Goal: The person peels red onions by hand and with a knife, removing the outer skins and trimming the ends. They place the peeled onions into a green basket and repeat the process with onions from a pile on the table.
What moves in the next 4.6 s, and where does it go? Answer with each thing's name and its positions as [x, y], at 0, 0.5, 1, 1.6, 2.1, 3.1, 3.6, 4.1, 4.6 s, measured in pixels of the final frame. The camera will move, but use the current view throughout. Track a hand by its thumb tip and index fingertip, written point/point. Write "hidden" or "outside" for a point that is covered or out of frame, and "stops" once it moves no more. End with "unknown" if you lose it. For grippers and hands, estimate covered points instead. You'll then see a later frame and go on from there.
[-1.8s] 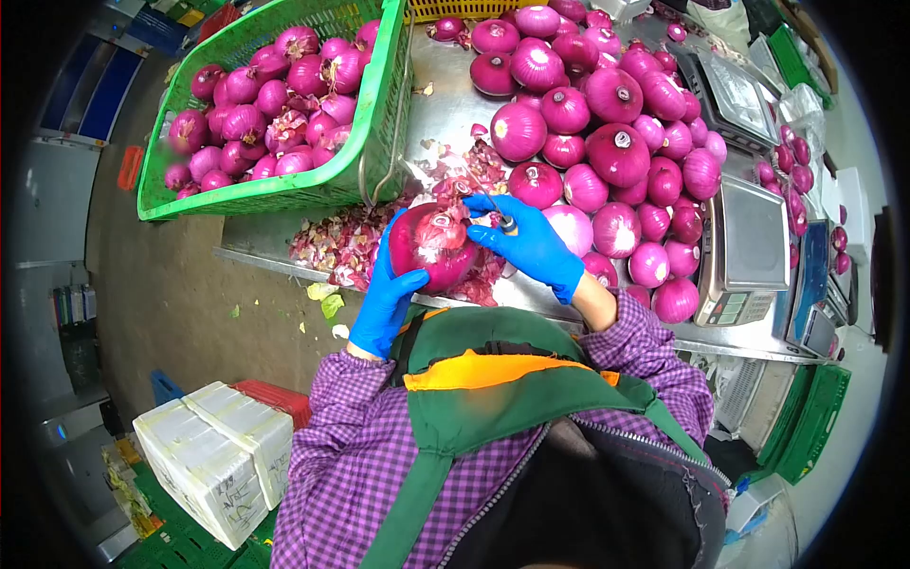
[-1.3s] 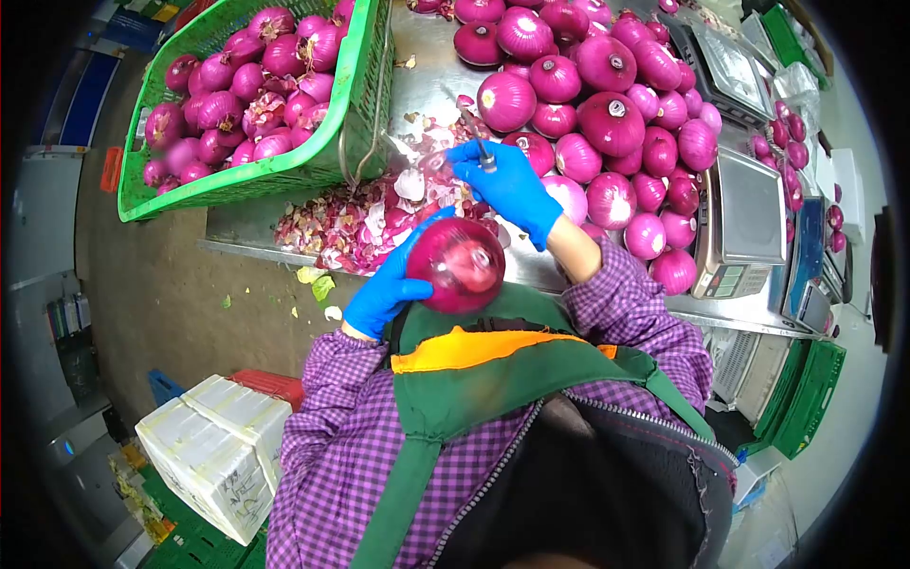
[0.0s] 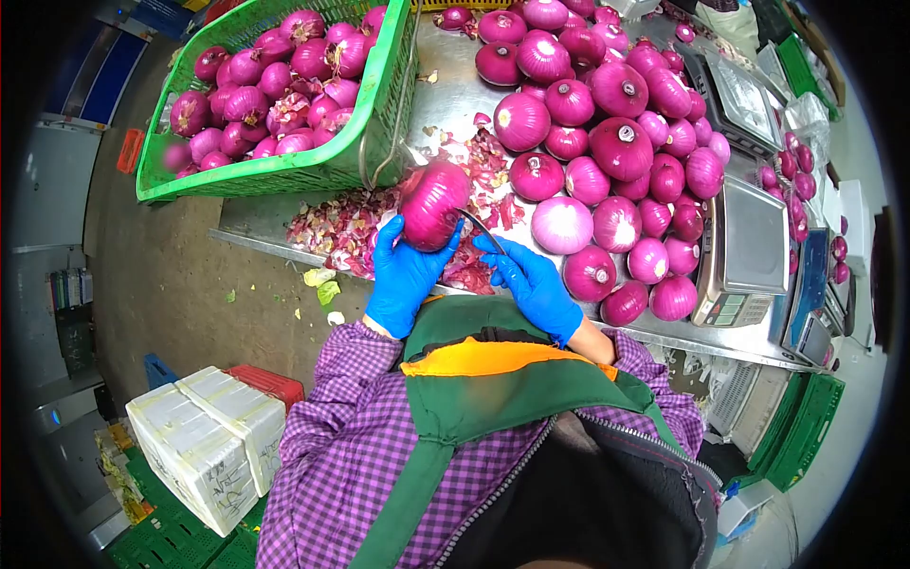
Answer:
curved knife with wooden handle: [491, 238] [524, 227] [519, 219] [535, 191] [558, 162] [583, 220] [554, 236] [528, 236] [511, 236]
large red onion: [432, 206] [434, 201] [456, 162] [476, 155] [498, 141] [579, 53] [586, 6] stops
left hand: [396, 218]/[427, 196] [385, 208]/[439, 187] [421, 166]/[458, 163] [451, 151]/[480, 150] [498, 145]/[466, 108] [559, 18]/[585, 31] [492, 156]/[523, 136] [246, 74]/[230, 49] [240, 57]/[219, 33]
right hand: [500, 263]/[485, 238] [523, 244]/[504, 229] [521, 219]/[497, 214] [535, 190]/[512, 187] [535, 159]/[536, 136] [564, 209]/[557, 196] [549, 221]/[533, 209] [505, 244]/[494, 233] [485, 239]/[480, 226]

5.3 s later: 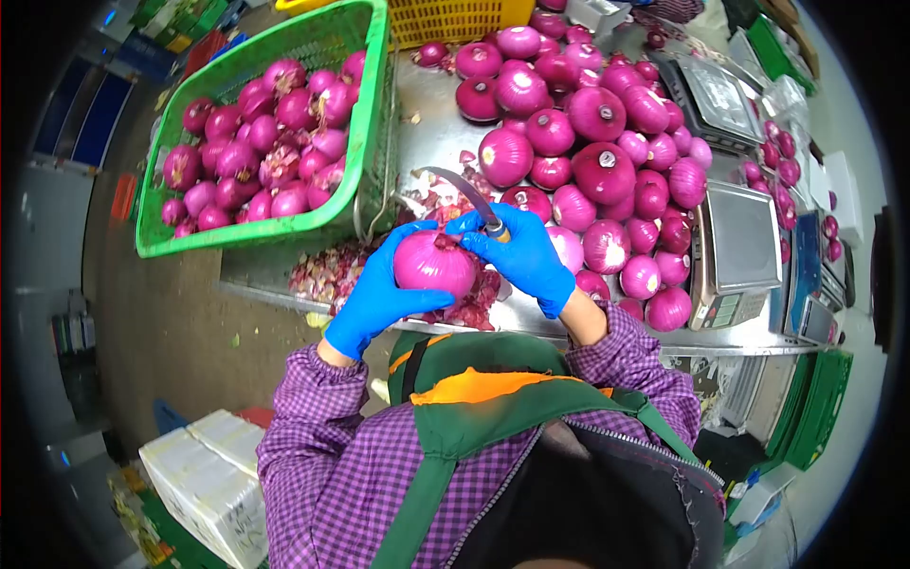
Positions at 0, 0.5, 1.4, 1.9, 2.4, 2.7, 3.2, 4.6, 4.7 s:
curved knife with wooden handle: [483, 213] [454, 280] [465, 255] [471, 294] [508, 265] [492, 268] [461, 269] [598, 66] [591, 76]
red onion: [434, 267] [415, 283] [431, 298] [422, 296] [416, 315] [446, 269] [440, 278] [580, 69] [578, 63]
left hand: [452, 302]/[434, 227] [451, 303]/[392, 249] [429, 310]/[420, 258] [388, 290]/[424, 269] [365, 295]/[441, 280] [458, 323]/[419, 246] [455, 305]/[416, 248] [233, 160]/[213, 141] [243, 156]/[226, 142]
right hand: [462, 242]/[457, 219] [471, 286]/[452, 247] [448, 278]/[444, 251] [480, 297]/[462, 270] [500, 279]/[493, 248] [479, 264]/[456, 266] [487, 275]/[466, 241] [594, 79]/[589, 50] [580, 85]/[573, 57]

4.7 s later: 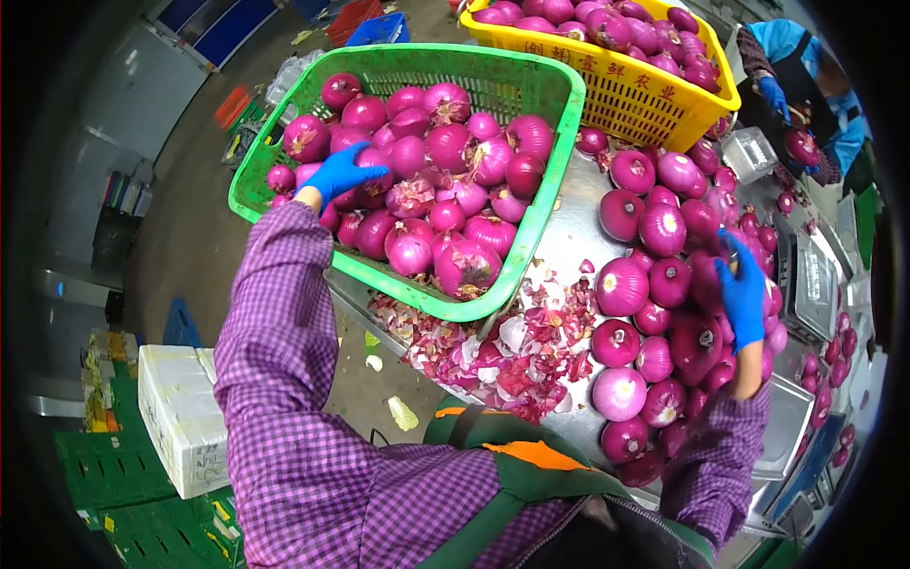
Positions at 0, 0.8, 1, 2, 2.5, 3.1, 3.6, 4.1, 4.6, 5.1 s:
curved knife with wooden handle: [732, 260] [600, 340] [610, 361] [594, 356] [531, 421] [536, 389] [593, 400] [557, 398] [565, 383] [537, 407]
red onion: [373, 169] [524, 356] [523, 365] [478, 385] [500, 388] [499, 388] [543, 400] [513, 393] [506, 404] [501, 415]
left hand: [381, 172]/[365, 143] [534, 405]/[495, 288] [520, 403]/[502, 318] [445, 405]/[467, 360] [471, 383]/[492, 358] [478, 403]/[490, 360] [530, 438]/[524, 379] [527, 410]/[511, 355] [521, 425]/[504, 371] [465, 395]/[514, 384]
right hand: [719, 264]/[726, 234] [554, 366]/[577, 313] [572, 375]/[576, 344] [572, 374]/[581, 347] [518, 435]/[523, 411] [545, 401]/[554, 368] [560, 416]/[568, 370] [552, 409]/[562, 380] [576, 396]/[573, 371] [547, 419]/[541, 392]

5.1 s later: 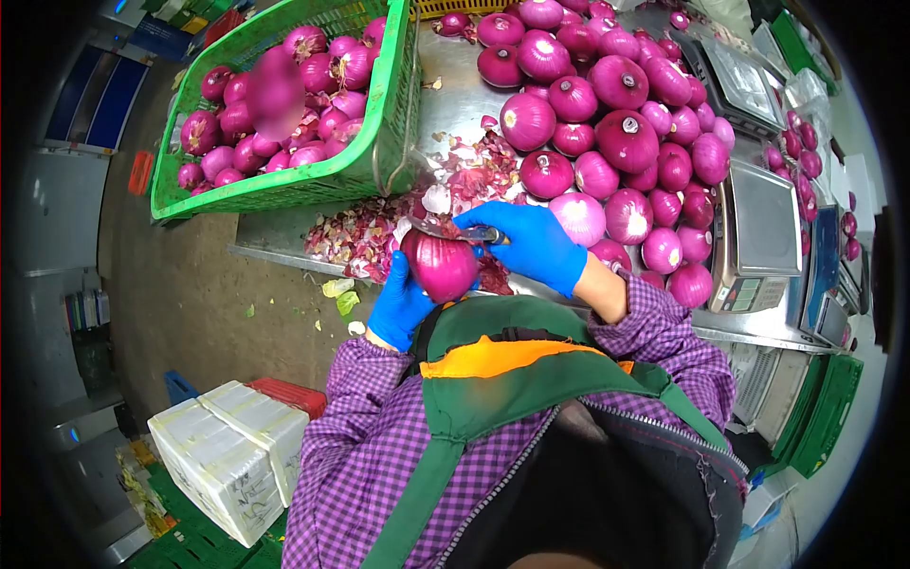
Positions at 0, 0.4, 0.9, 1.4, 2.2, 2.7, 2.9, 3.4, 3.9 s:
curved knife with wooden handle: [469, 235] [512, 194] outside [557, 5] [400, 67] [520, 166] [543, 189] [484, 225] [501, 207]
red onion: [439, 262] [476, 216] [608, 7] hidden hidden hidden hidden hidden hidden
red onion: hidden hidden hidden [253, 126] [366, 110] [503, 203] [488, 203] [452, 223] [410, 250]
left hand: [386, 249]/[442, 229] [420, 210]/[466, 205] [408, 243]/[431, 213] [278, 104]/[262, 96] [313, 114]/[340, 90] [492, 203]/[498, 175] [484, 215]/[475, 178] [470, 246]/[433, 190] [395, 246]/[427, 227]
right hand: [489, 245]/[463, 215] [497, 234]/[492, 166] [600, 16]/outside [542, 17]/[533, 16] [389, 153]/[393, 48] [520, 184]/[519, 167] [516, 190]/[517, 170] [507, 232]/[480, 199] [480, 231]/[467, 199]

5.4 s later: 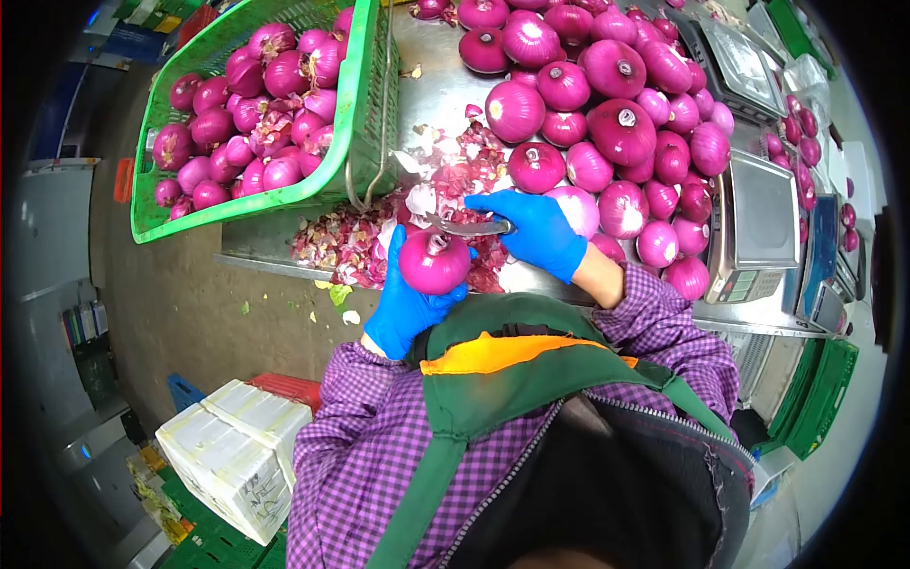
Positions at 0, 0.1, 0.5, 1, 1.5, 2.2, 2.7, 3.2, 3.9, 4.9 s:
curved knife with wooden handle: [481, 228] [481, 234] [477, 264] [507, 228] outside [593, 14] [555, 87] [379, 207] [447, 286] [490, 248]
red onion: [435, 262] [437, 257] [455, 270] [477, 221] outside hidden hidden hidden hidden hidden
large red onion: hidden hidden hidden hidden hidden [189, 132] [163, 107] [301, 245] [403, 305] [400, 255]
left hand: [448, 277]/[446, 234] [455, 260]/[455, 234] [489, 289]/[492, 236] [437, 201]/[496, 209] [298, 237]/[345, 220] [229, 126]/[198, 112] [166, 114]/[146, 107] [309, 308]/[256, 198] [366, 282]/[428, 253] [405, 298]/[383, 232]
right hand: [499, 227]/[469, 202] [492, 236]/[465, 207] [495, 240]/[457, 224] [491, 255]/[476, 184] outside [601, 36]/[588, 1] [544, 100]/[534, 67] [432, 217]/[359, 139] [477, 291]/[419, 248] [451, 283]/[439, 227]

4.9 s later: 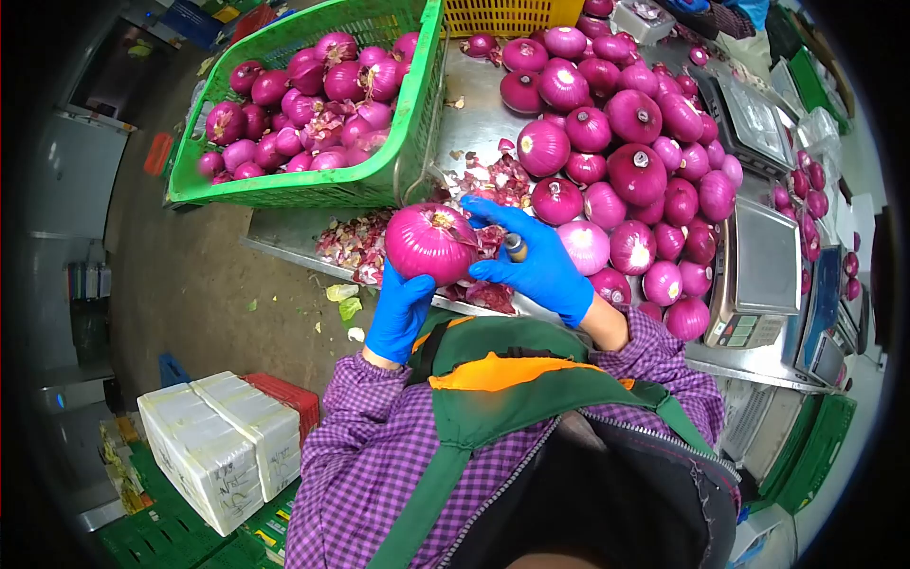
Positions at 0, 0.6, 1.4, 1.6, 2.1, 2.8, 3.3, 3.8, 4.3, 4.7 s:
curved knife with wooden handle: [512, 242] [485, 254] [518, 215] [505, 229] [486, 223] [472, 261] [545, 223] [707, 58] [699, 81] [601, 82]
large red onion: [431, 245] [440, 252] [419, 317] [419, 281] [429, 272] [431, 264] [500, 219] [680, 54] [683, 80] hidden
left hand: [430, 279]/[417, 226] [423, 275]/[424, 232] [396, 319]/[414, 269] [374, 302]/[381, 243] [443, 306]/[395, 234] [459, 297]/[395, 232] [463, 222]/[477, 200] [522, 228]/[512, 187] [283, 133]/[276, 122] [314, 86]/[299, 62]
right hand: [475, 267]/[471, 220] [502, 259]/[486, 211] [523, 218]/[509, 192] [476, 249]/[459, 235] [476, 245]/[480, 230] [490, 263]/[479, 222] [514, 263]/[523, 175] [681, 55]/[689, 45] [685, 86]/[694, 78] [577, 87]/[572, 73]

